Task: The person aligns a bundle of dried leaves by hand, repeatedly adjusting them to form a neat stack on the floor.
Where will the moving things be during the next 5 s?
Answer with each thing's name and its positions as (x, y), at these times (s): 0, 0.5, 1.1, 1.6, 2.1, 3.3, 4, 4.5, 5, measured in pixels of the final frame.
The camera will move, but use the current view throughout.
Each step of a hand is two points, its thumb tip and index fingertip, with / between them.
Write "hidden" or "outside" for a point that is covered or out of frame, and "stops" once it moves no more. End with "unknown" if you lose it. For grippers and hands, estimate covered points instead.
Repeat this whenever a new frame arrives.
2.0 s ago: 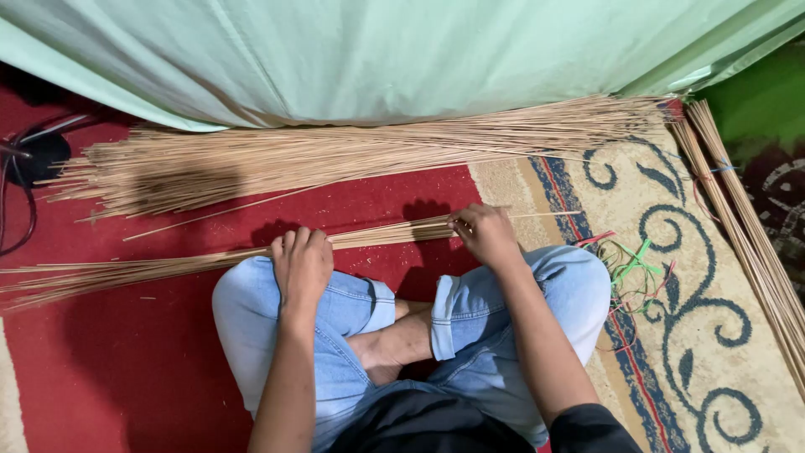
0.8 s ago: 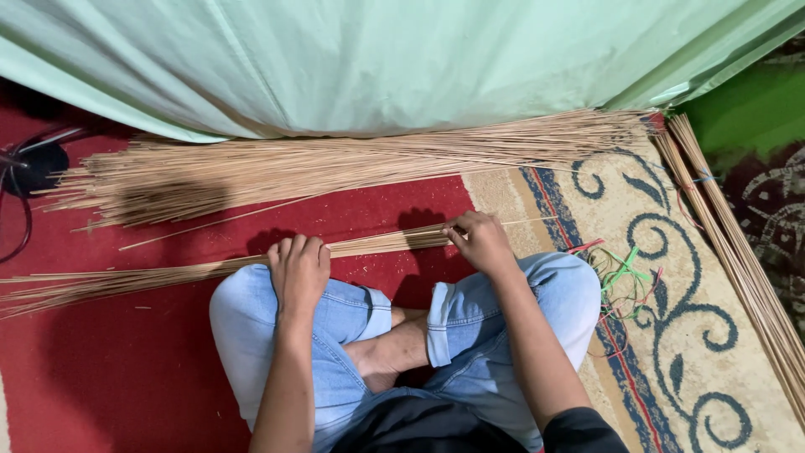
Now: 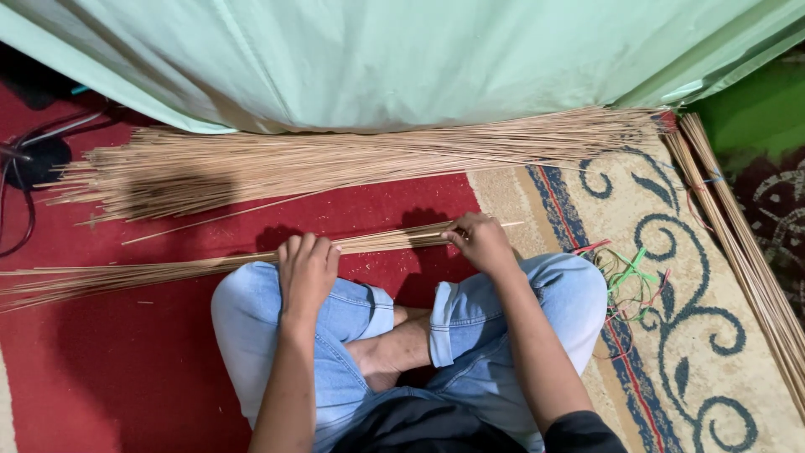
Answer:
small loose bundle of dried leaf ribs: (249, 258) (249, 258) (249, 258) (246, 253) (249, 253) (244, 249) (260, 262) (265, 260) (258, 254)
left hand: (340, 249)/(327, 252) (319, 241)/(308, 246) (321, 242)/(316, 236) (344, 261)/(337, 235) (346, 257)/(338, 239) (315, 238)/(306, 242) (338, 251)/(325, 257) (349, 246)/(340, 251) (337, 238)/(331, 248)
right hand: (446, 236)/(450, 233) (456, 224)/(456, 221) (443, 229)/(440, 227) (437, 249)/(439, 223) (434, 242)/(437, 228) (462, 243)/(468, 252) (495, 191)/(477, 202) (519, 188)/(484, 193) (476, 235)/(475, 242)

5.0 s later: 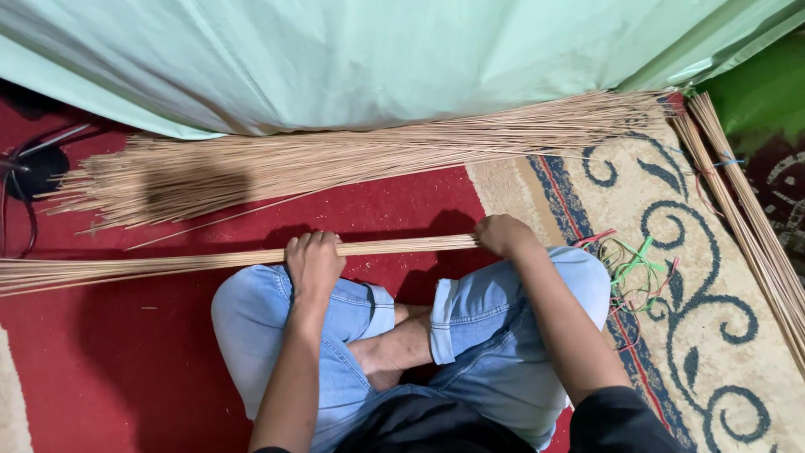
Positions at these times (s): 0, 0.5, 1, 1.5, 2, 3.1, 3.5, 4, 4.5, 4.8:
small loose bundle of dried leaf ribs: (254, 258) (251, 263) (255, 269) (230, 289) (233, 314) (250, 257) (256, 261) (259, 259) (253, 256) (250, 252)
left hand: (336, 237)/(330, 247) (338, 248)/(319, 248) (325, 250)/(314, 260) (315, 269)/(301, 278) (314, 299)/(308, 300) (341, 244)/(330, 247) (306, 229)/(298, 243) (320, 231)/(310, 246) (314, 240)/(304, 249) (308, 241)/(297, 240)
right hand: (477, 228)/(477, 235) (456, 228)/(461, 209) (500, 191)/(465, 206) (469, 267)/(463, 274) (540, 222)/(508, 205) (462, 240)/(468, 227) (608, 164)/(574, 144) (550, 159)/(516, 161) (478, 207)/(487, 228) (469, 228)/(488, 255)

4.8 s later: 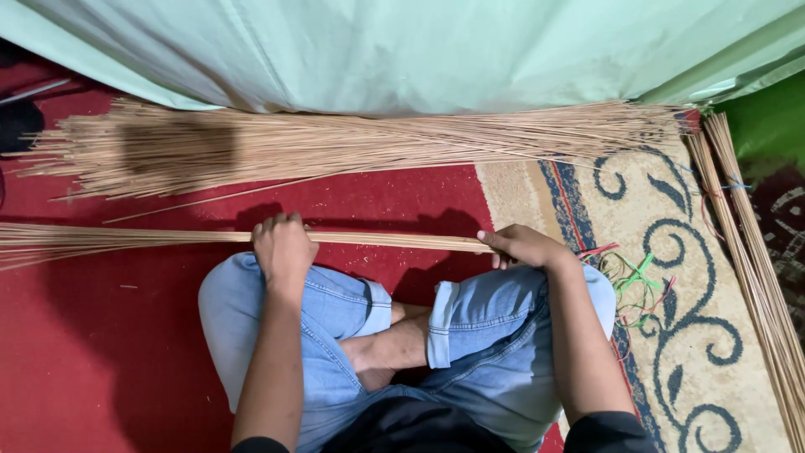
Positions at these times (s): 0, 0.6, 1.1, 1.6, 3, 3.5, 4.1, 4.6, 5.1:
small loose bundle of dried leaf ribs: (244, 237) (247, 245) (247, 247) (263, 236) (247, 250) stops
single thin dried leaf rib: (322, 176) (322, 176) (322, 176) (322, 176) (264, 219) (518, 207) (762, 177) (739, 197) (597, 152)
left hand: (306, 229)/(295, 227) (319, 235)/(308, 241) (331, 230)/(323, 240) (338, 236)/(334, 230) (321, 219)/(321, 216) (304, 242)/(297, 243) (312, 246)/(314, 246) (317, 244)/(320, 245) (314, 244)/(318, 235)
right hand: (478, 233)/(494, 261) (487, 206)/(488, 203) (474, 221)/(489, 227) (456, 233)/(459, 222) (442, 206)/(441, 197) (482, 219)/(480, 211) (468, 219)/(463, 216) (447, 240)/(442, 241) (462, 235)/(456, 260)

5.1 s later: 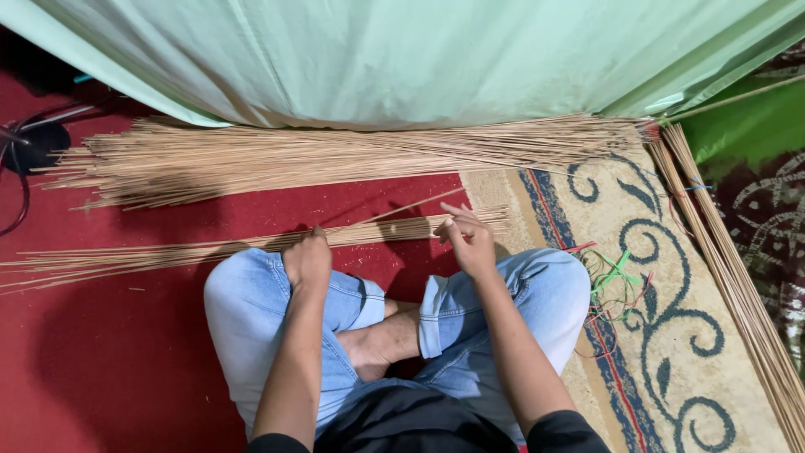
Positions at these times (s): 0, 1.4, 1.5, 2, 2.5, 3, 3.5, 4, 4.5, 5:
single thin dried leaf rib: (566, 154) (236, 95) (217, 200) (299, 239) (426, 229) (318, 231) (306, 226) (279, 238) (267, 250) (262, 244)
left hand: (313, 242)/(316, 237) (319, 226)/(292, 212) (321, 230)/(293, 210) (333, 238)/(320, 244) (341, 241)/(334, 243) (330, 238)/(319, 243) (303, 229)/(293, 237) (317, 230)/(299, 237) (332, 240)/(316, 245) (325, 234)/(318, 237)
right hand: (446, 219)/(441, 244) (431, 223)/(426, 220) (436, 230)/(434, 228) (460, 228)/(458, 224) (450, 234)/(447, 229) (451, 227)/(450, 223) (464, 219)/(464, 216) (455, 216)/(457, 213) (451, 230)/(448, 228) (454, 225)/(455, 222)

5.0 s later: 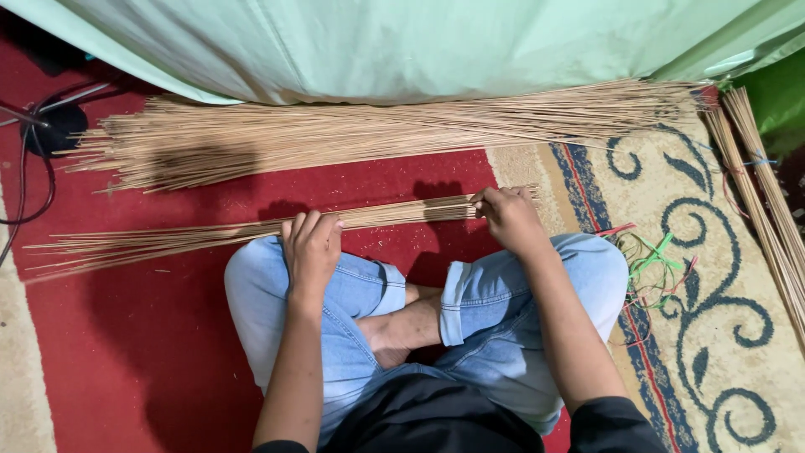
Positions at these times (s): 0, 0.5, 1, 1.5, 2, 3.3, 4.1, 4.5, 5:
single thin dried leaf rib: (279, 232) (280, 231) (281, 232) (281, 232) (315, 219) (331, 206) (283, 235) (296, 234) (349, 205)
left hand: (343, 222)/(335, 225) (358, 224)/(351, 227) (359, 223)/(352, 228) (353, 222)/(334, 231) (335, 217)/(321, 227) (322, 211)/(312, 211) (344, 223)/(327, 233) (348, 225)/(335, 233) (321, 218)/(317, 223)

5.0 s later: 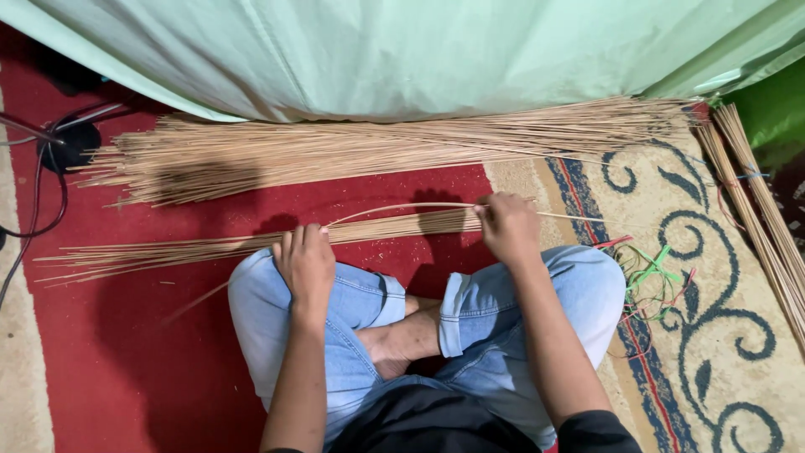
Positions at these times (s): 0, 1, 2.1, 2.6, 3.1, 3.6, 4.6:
small loose bundle of dried leaf ribs: (277, 240) (277, 240) (277, 240) (277, 240) (285, 238) (294, 242) (274, 248)
single thin dried leaf rib: (350, 216) (301, 238) (295, 236) (282, 218) hidden hidden hidden
left hand: (322, 229)/(319, 233) (343, 238)/(335, 243) (348, 234)/(337, 236) (337, 216)/(332, 215) (355, 240)/(348, 218) (359, 240)/(359, 231) (326, 238)/(311, 241)
right hand: (478, 211)/(479, 205) (460, 228)/(461, 227) (470, 225)/(465, 223) (473, 205)/(471, 201) (455, 241)/(455, 221) (461, 229)/(455, 225) (562, 171)/(524, 172)

